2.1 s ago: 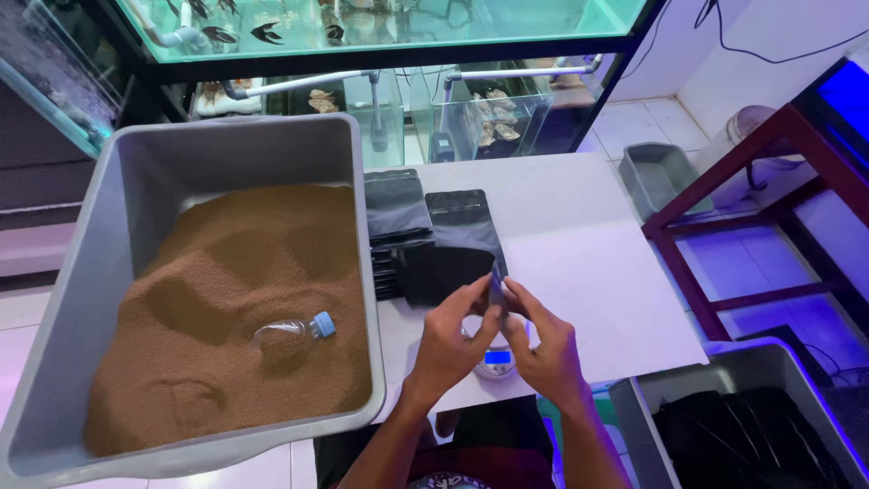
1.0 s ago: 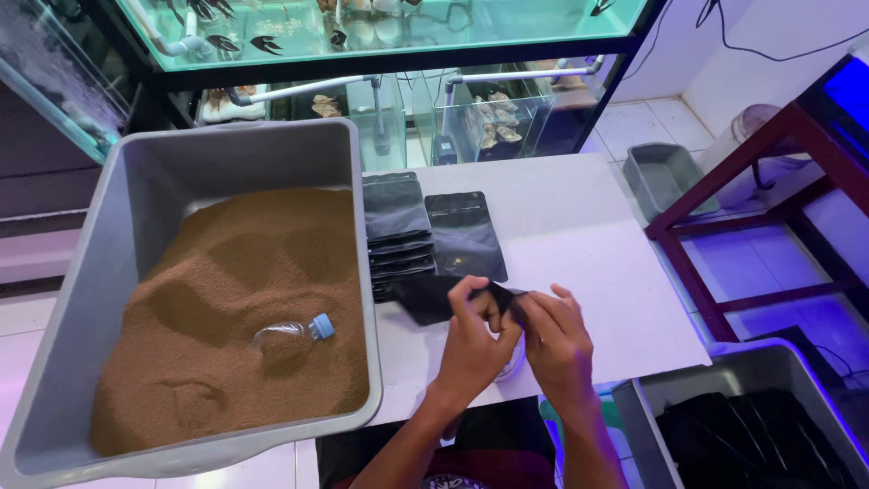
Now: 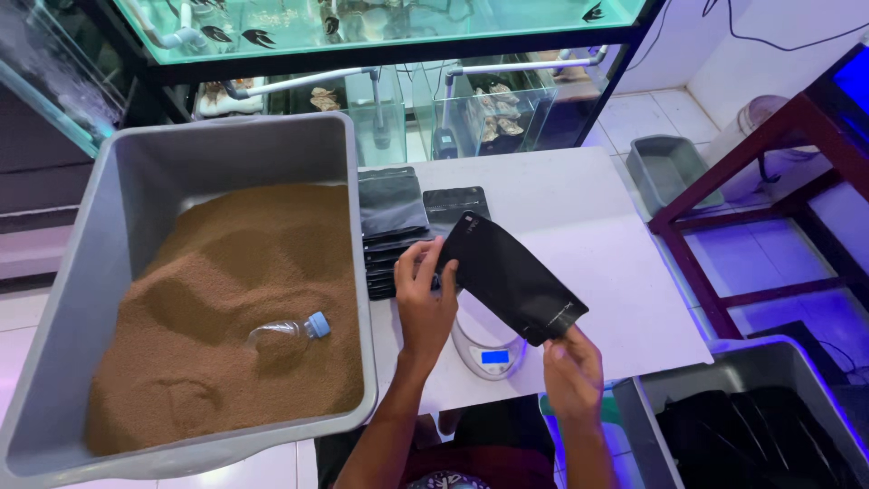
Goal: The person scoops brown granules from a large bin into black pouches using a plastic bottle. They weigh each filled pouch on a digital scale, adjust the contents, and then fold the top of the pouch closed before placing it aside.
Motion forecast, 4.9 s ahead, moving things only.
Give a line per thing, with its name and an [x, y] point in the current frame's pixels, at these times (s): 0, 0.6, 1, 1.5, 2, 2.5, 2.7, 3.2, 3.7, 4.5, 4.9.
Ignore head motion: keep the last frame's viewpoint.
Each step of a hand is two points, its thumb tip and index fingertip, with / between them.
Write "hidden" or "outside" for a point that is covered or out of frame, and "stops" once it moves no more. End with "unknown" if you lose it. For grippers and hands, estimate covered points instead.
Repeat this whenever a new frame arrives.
black stand-up pouch: [509, 278] [516, 291] [510, 291] [517, 285] [512, 276] [504, 289] [509, 278] [512, 289] [491, 288] [144, 355] [98, 362]
left hand: [450, 261]/[440, 239] [454, 266]/[454, 254] [434, 279]/[445, 267] [443, 278]/[449, 278] [418, 274]/[445, 273] [430, 272]/[435, 276] [434, 271]/[436, 268] [518, 341]/[489, 262] [529, 328]/[485, 243] [223, 351]/[142, 330] [161, 348]/[28, 335]
right hand: [554, 346]/[545, 305] [553, 331]/[540, 323] [551, 338]/[545, 325] [564, 324]/[565, 298] [546, 330]/[552, 318] [547, 359]/[546, 321] [563, 321]/[558, 326] [557, 316]/[555, 325] [512, 364]/[561, 272] [309, 342]/[294, 314] [299, 348]/[299, 327]

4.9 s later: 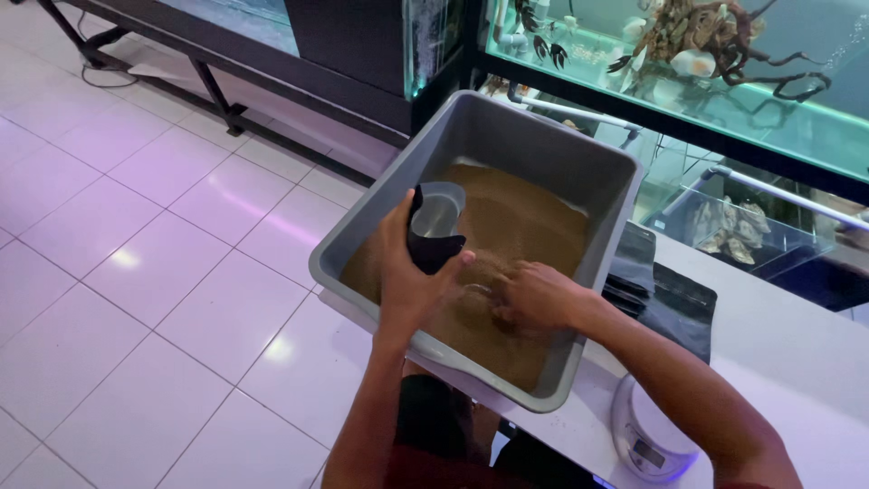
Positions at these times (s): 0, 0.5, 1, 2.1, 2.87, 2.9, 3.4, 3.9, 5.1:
black stand-up pouch: [433, 236] [447, 248] [476, 264] [462, 255] [467, 262] [466, 260] stops
clear plastic bottle scoop with blue cap: [479, 297] [526, 271] [529, 220] [522, 282] [509, 214] [514, 206] [508, 311] [559, 238] [502, 301]
left hand: [473, 253]/[411, 194] [483, 277]/[426, 202] [497, 309]/[465, 221] [489, 288]/[445, 213] [490, 300]/[453, 218] [491, 298]/[452, 218] [490, 295]/[449, 216] [492, 298]/[456, 218] [488, 292]/[450, 216]
right hand: [500, 315]/[505, 300] [526, 260]/[542, 260] [529, 217]/[561, 209] [516, 274]/[526, 273] [513, 232]/[540, 205] [519, 227]/[544, 201] [500, 333]/[527, 321] [562, 209]/[574, 231] [504, 314]/[516, 303]

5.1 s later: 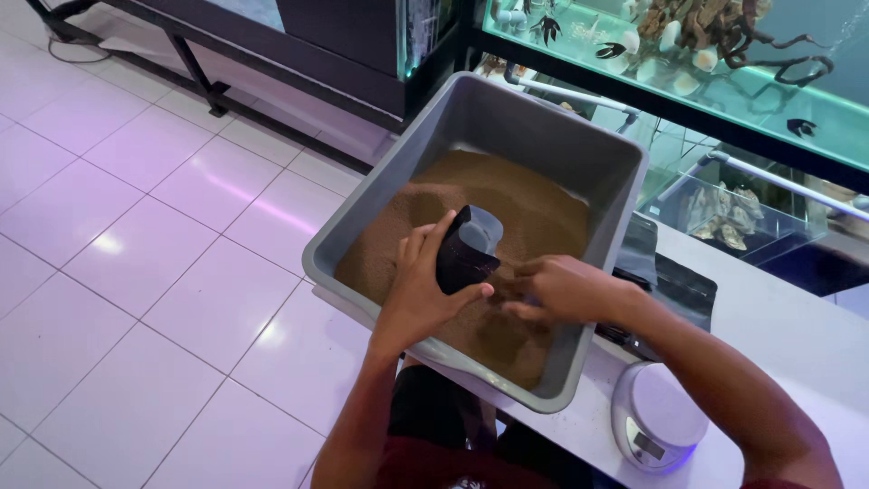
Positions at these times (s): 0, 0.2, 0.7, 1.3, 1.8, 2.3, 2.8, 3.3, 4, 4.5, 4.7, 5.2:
clear plastic bottle scoop with blue cap: [505, 299] [543, 274] [512, 221] [515, 262] [538, 264] [516, 206] [507, 224] [515, 282] [504, 207] [504, 269] [515, 251] [552, 194]
right hand: [508, 313]/[519, 300] [542, 263]/[563, 262] [521, 231]/[542, 199] [514, 268]/[532, 249] [530, 246]/[542, 255] [526, 202]/[544, 189] [503, 227]/[529, 210] [506, 279]/[520, 276] [508, 218]/[546, 193] [492, 267]/[510, 253] [488, 293]/[505, 286] [566, 169]/[577, 185]

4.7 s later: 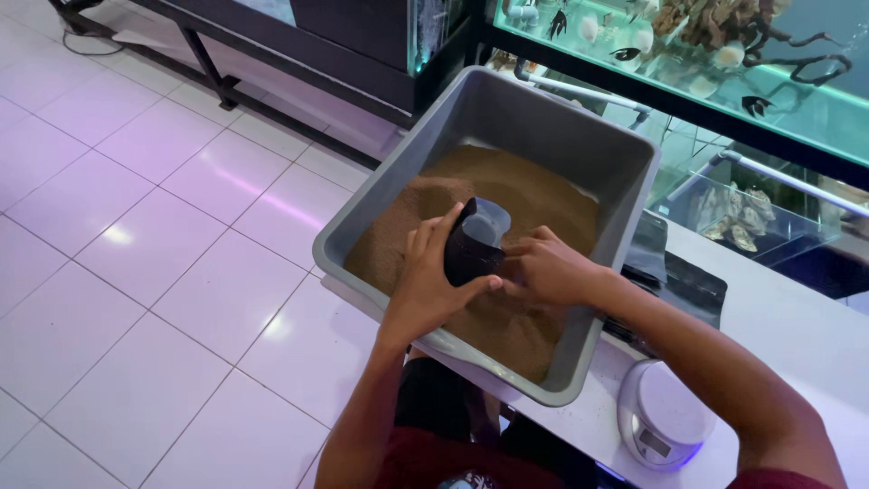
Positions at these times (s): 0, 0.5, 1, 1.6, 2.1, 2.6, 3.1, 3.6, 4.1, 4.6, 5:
clear plastic bottle scoop with blue cap: [526, 246] [565, 188] [526, 180] [550, 185] [567, 189] [521, 195] [545, 217] [564, 234] [522, 192] [538, 231] [530, 260]
right hand: [498, 287]/[515, 281] [581, 163]/[591, 179] [529, 192]/[566, 172] [488, 302]/[512, 296] [584, 159]/[595, 177] [521, 200]/[559, 181] [488, 308]/[505, 294] [561, 211]/[579, 225] [525, 191]/[559, 172] [530, 223]/[556, 212] [521, 252]/[534, 251]

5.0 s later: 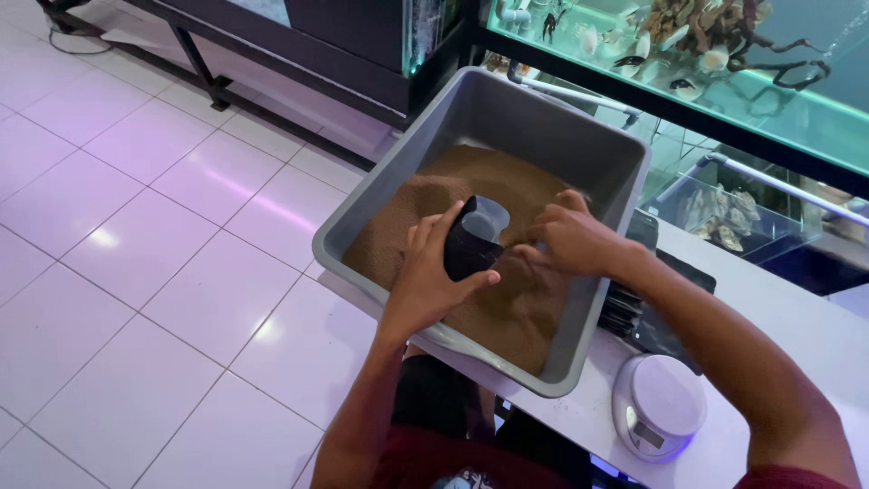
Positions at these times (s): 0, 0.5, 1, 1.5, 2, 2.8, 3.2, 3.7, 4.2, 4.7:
clear plastic bottle scoop with blue cap: [527, 258] [543, 181] [535, 184] [545, 182] [555, 179] [511, 267] [519, 273] [552, 183] [530, 179] hidden
right hand: [518, 250]/[531, 249] [553, 162]/[568, 168] [535, 177]/[571, 173] [493, 279]/[504, 274] [565, 150]/[579, 165] [496, 262]/[515, 246] [505, 269]/[519, 270] [566, 159]/[573, 168] [533, 181]/[560, 162] [488, 283]/[505, 272]

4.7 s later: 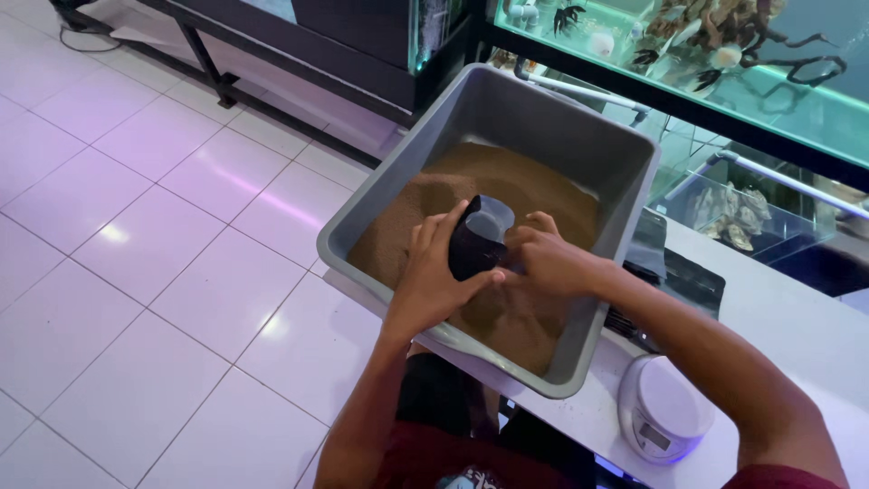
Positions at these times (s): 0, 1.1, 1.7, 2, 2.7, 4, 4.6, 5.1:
clear plastic bottle scoop with blue cap: hidden [546, 189] [533, 281] [571, 200] [546, 182] [519, 192] [546, 217] [565, 234]
right hand: [493, 281]/[511, 270] [548, 194]/[584, 179] [528, 274]/[546, 270] [582, 170]/[593, 189] [551, 184]/[580, 166] [522, 189]/[548, 172] [484, 304]/[504, 285] [559, 207]/[575, 223]

